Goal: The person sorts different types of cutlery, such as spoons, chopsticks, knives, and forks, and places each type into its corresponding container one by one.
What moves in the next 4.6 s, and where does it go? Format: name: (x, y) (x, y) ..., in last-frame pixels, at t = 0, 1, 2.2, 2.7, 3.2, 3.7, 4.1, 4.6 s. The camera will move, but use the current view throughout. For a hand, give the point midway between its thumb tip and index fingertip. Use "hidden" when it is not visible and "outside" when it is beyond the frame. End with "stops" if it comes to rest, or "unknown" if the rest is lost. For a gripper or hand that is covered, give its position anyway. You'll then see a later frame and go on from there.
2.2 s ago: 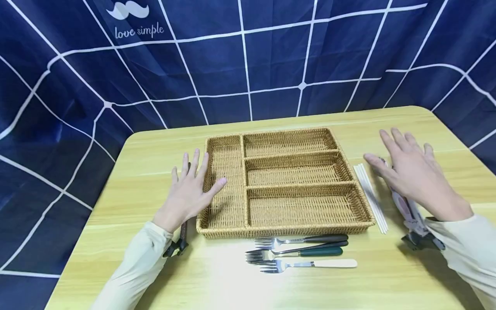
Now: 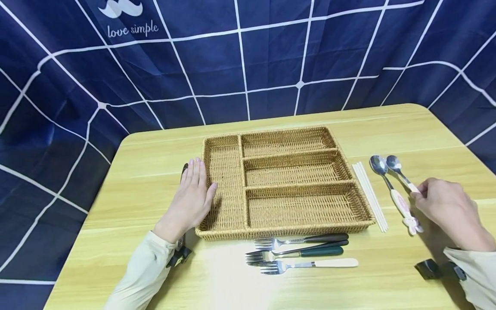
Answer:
small spoon with white handle: hidden (415, 178) (399, 165) (391, 163) (387, 164) (381, 165) (376, 167) (367, 169)

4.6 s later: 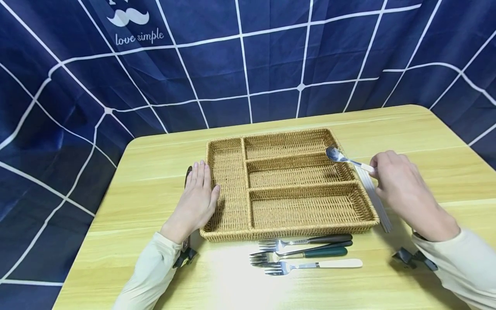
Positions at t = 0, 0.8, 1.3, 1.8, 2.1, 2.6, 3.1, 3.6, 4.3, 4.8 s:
small spoon with white handle: (369, 169) (358, 174) (352, 176) (347, 179) (344, 181) (338, 182) (332, 185) (325, 188) (314, 196) (309, 202)
right hand: (385, 174) (376, 182) (370, 182) (366, 188) (364, 189) (359, 190) (352, 193) (346, 194) (335, 200) (325, 205)

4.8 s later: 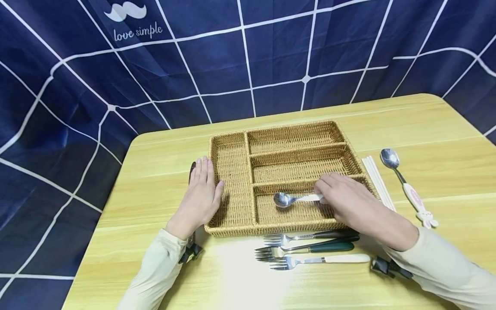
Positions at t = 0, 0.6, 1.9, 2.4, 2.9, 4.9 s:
right hand: (331, 201) (322, 203) (325, 201) (358, 178) (399, 174) unknown

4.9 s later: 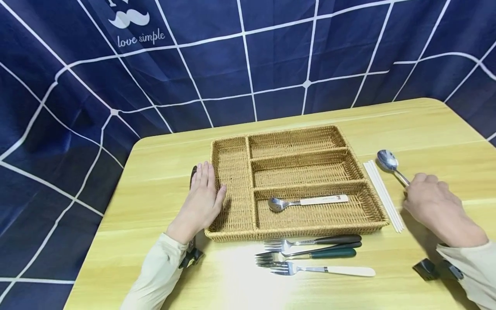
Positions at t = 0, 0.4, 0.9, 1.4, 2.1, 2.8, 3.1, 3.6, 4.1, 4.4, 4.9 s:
spoon with pink bunny handle: hidden (409, 179) (402, 171) (396, 163) (381, 159) (360, 164) (353, 167) (344, 173) (336, 182) (327, 195) (320, 208)

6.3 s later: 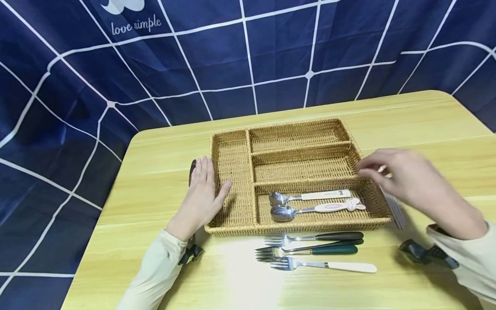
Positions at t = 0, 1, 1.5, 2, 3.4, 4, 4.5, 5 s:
white chopstick: (391, 195) (394, 190) (395, 190) hidden (340, 153) (333, 152) (324, 146) (314, 137)
right hand: (367, 174) (401, 188) (404, 189) unknown

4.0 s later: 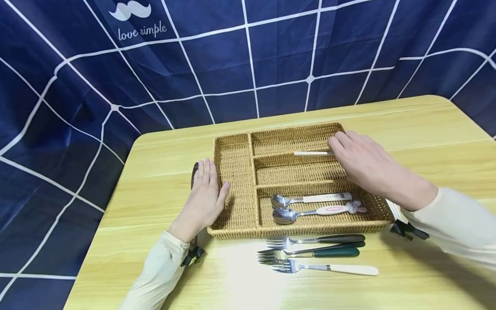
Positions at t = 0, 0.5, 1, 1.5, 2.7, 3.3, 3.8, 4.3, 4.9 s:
white chopstick: (335, 153) (326, 147) (316, 139) (302, 158) (302, 165) stops
right hand: (355, 154) (347, 146) (333, 139) (315, 158) (327, 143) (397, 161) (400, 181) (401, 187) (404, 191)

